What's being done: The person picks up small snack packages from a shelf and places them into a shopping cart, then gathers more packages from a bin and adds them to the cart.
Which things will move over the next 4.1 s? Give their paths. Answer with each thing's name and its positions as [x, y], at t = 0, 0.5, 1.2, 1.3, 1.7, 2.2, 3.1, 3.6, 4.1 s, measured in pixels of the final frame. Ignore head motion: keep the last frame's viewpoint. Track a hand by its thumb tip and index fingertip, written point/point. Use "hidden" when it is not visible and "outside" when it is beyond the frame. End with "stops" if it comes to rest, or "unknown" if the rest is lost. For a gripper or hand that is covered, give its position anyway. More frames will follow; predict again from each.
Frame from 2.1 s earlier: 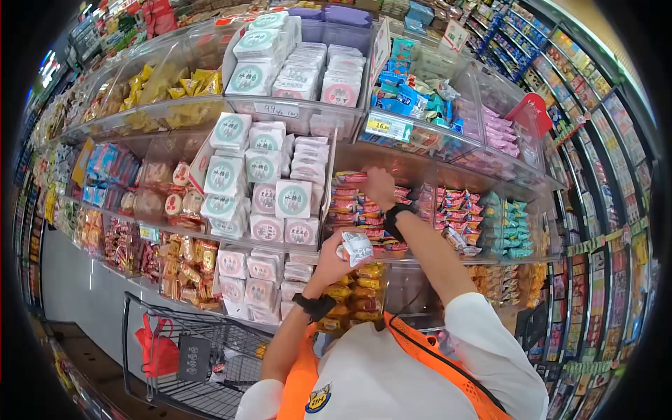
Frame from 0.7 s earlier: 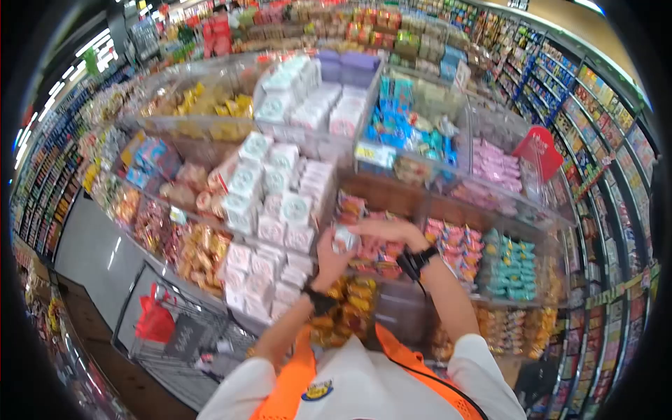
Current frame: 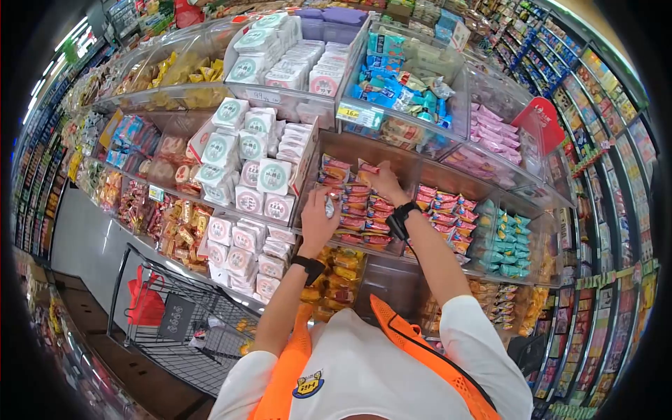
pink snack packet with silver back: [330, 207] [326, 201] [327, 200] [328, 200] [331, 203] [342, 189] [330, 182] hidden hidden
left hand: [335, 205]/[329, 189] [332, 198]/[324, 182] [331, 198]/[325, 187] [330, 197]/[323, 186] [331, 200]/[324, 193] [350, 210]/[337, 194] [336, 203]/[335, 203] [338, 206]/[335, 204] [301, 263]/[312, 261]
right hand: [366, 173]/[376, 167] [373, 179]/[384, 170] [366, 188]/[375, 180] [365, 189]/[375, 182] [346, 195]/[345, 192] [348, 191]/[352, 183] [337, 180]/[338, 170] [361, 269]/[360, 243] [364, 271]/[360, 248]

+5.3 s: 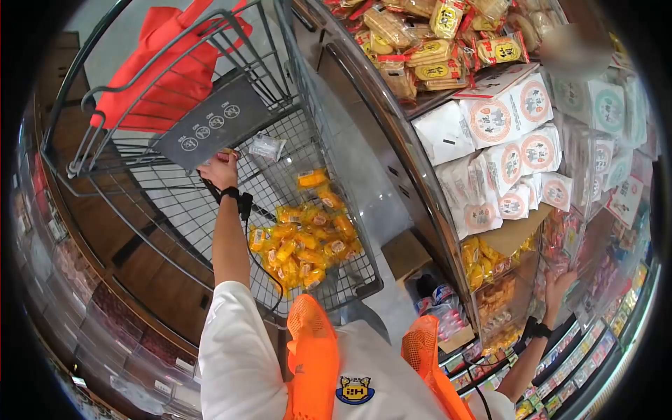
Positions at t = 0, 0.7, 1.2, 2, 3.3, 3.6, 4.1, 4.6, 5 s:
pink and orange snack packet: [224, 156] [261, 146] [278, 249] [569, 339] [608, 261] [606, 259] [603, 251] stops
pink snack packet with silver back: [267, 148] [281, 147] [270, 273] [556, 342] [601, 217] [595, 194] hidden hidden hidden
left hand: [235, 153]/[214, 156] [274, 162]/[268, 137] [282, 278]/[267, 258] [545, 348]/[568, 346] [603, 267]/[612, 245] [601, 264]/[610, 247] [597, 257]/[604, 243] [603, 252]/[604, 235] [600, 249]/[601, 232]
right hand: [552, 271]/[576, 263] [550, 274]/[574, 263] [550, 282]/[576, 272] [567, 342]/[572, 330] [599, 228]/[604, 217] [593, 202]/[599, 196] [591, 210]/[595, 206] [586, 210]/[591, 198] [590, 211]/[598, 201]

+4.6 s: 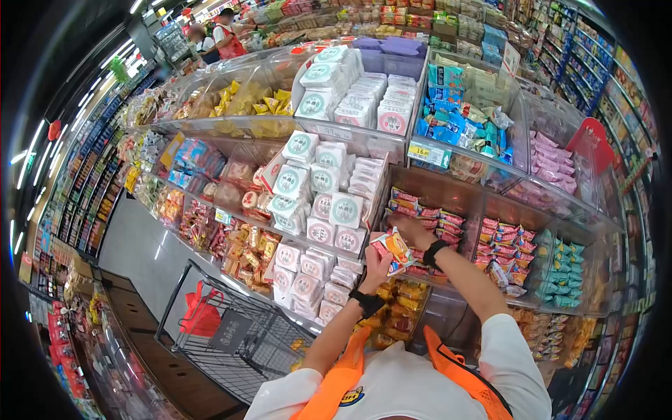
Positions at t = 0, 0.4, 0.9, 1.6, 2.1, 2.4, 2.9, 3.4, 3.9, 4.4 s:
pink and orange snack packet: [394, 250] [398, 248] [394, 245] [396, 259] [397, 258] [396, 259] [381, 258] [376, 259] [381, 259] [391, 248]
pink snack packets: hidden hidden [414, 240] [432, 221] [437, 223] [434, 230] [437, 232] [398, 234] hidden hidden
left hand: [388, 252]/[385, 241] [392, 252]/[385, 241] [399, 250]/[391, 237] [394, 242]/[398, 241] [393, 243]/[394, 241] [391, 245]/[393, 242] [370, 239]/[379, 235] [369, 239]/[383, 236] [374, 239]/[386, 237] [383, 240]/[386, 228]
right hand: [395, 234]/[393, 223] [386, 236]/[383, 224] [412, 249]/[404, 228] [428, 233]/[442, 214] [433, 231]/[446, 217] [433, 233]/[442, 223] [437, 245]/[444, 227] [394, 251]/[400, 231] [377, 242]/[379, 240] [406, 230]/[403, 229]

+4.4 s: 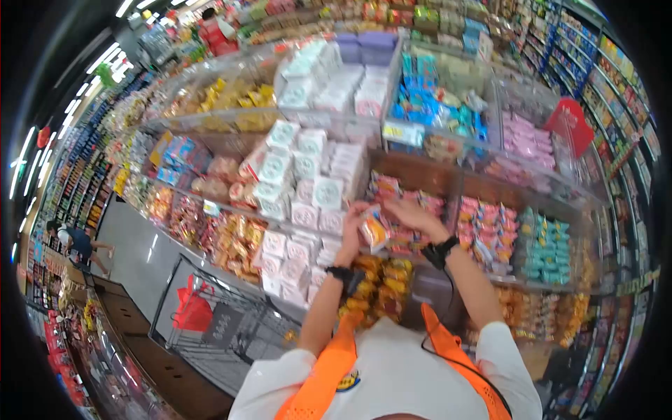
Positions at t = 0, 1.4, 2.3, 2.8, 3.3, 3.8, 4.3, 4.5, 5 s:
left hand: [364, 218]/[366, 207] [376, 224]/[375, 219] [290, 333]/[298, 331] [341, 376]/[331, 369] [344, 371]/[331, 368] [350, 372]/[341, 369] [355, 362]/[350, 362] [360, 359]/[356, 359] [365, 339]/[363, 336]
right hand: [385, 206]/[383, 207] [405, 262]/[403, 249] [416, 274]/[411, 253] [413, 279]/[410, 250] [415, 277]/[415, 253] [415, 281]/[415, 255] [415, 281]/[415, 256] [414, 281]/[414, 256] [410, 314]/[410, 285]

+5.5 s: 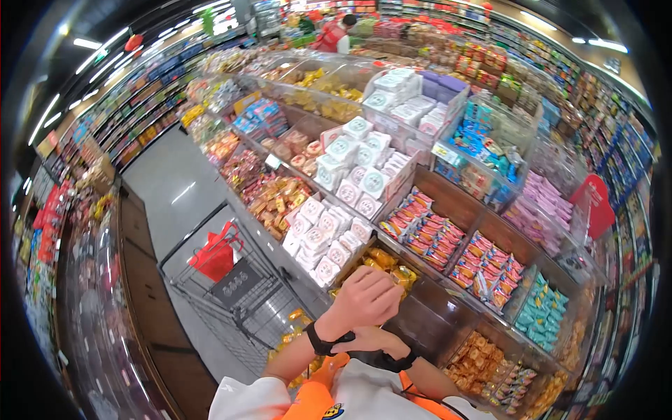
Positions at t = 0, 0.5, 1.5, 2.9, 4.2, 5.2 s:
handful of yellow wrapped cakes: hidden hidden [299, 339] [427, 318] [412, 318] [413, 306]
handful of yellow wrapped cakes: hidden hidden [280, 353] [307, 340] [312, 352] [305, 353]
left hand: [394, 293]/[401, 288] [292, 323]/[291, 319] [286, 360]/[283, 353] [313, 344]/[307, 332] [316, 357]/[312, 347] [314, 361]/[304, 351]
right hand: [333, 350]/[325, 327] [329, 373]/[321, 362] [303, 340]/[305, 338] [423, 311]/[421, 313] [416, 307]/[417, 310] [410, 308]/[412, 309]

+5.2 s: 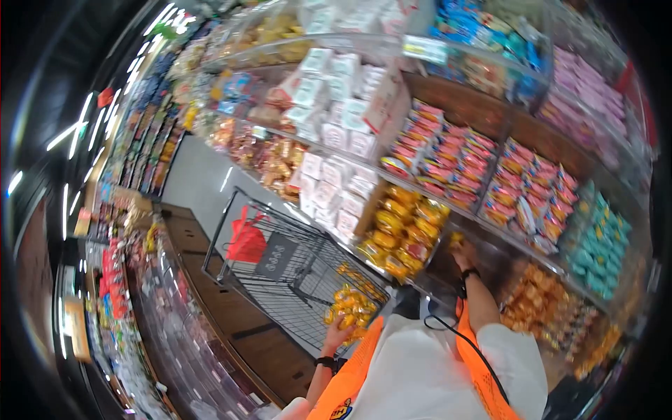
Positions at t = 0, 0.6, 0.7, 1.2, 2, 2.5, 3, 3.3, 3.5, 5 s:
handful of yellow wrapped cakes: [456, 240] [465, 236] [467, 236] [466, 234] [469, 241] [469, 237] [472, 238] [463, 243] [463, 245] [436, 248]
handful of yellow wrapped cakes: [344, 318] [343, 323] [343, 323] [341, 328] [345, 328] [343, 332] [351, 332] [355, 329] [355, 329] [353, 265]
left hand: [353, 326]/[345, 316] [354, 328]/[346, 319] [354, 329]/[343, 317] [353, 336]/[343, 326] [356, 334]/[347, 323] [356, 340]/[348, 331] [358, 341]/[357, 332] [360, 337]/[361, 327] [360, 337]/[360, 326] [348, 266]/[346, 250]
right hand: [452, 244]/[456, 243] [457, 235]/[459, 228] [457, 238]/[456, 230] [454, 242]/[455, 239] [454, 235]/[454, 238] [455, 228]/[457, 231] [455, 231]/[458, 231] [463, 235]/[464, 238] [464, 249]/[464, 244] [416, 269]/[419, 260]

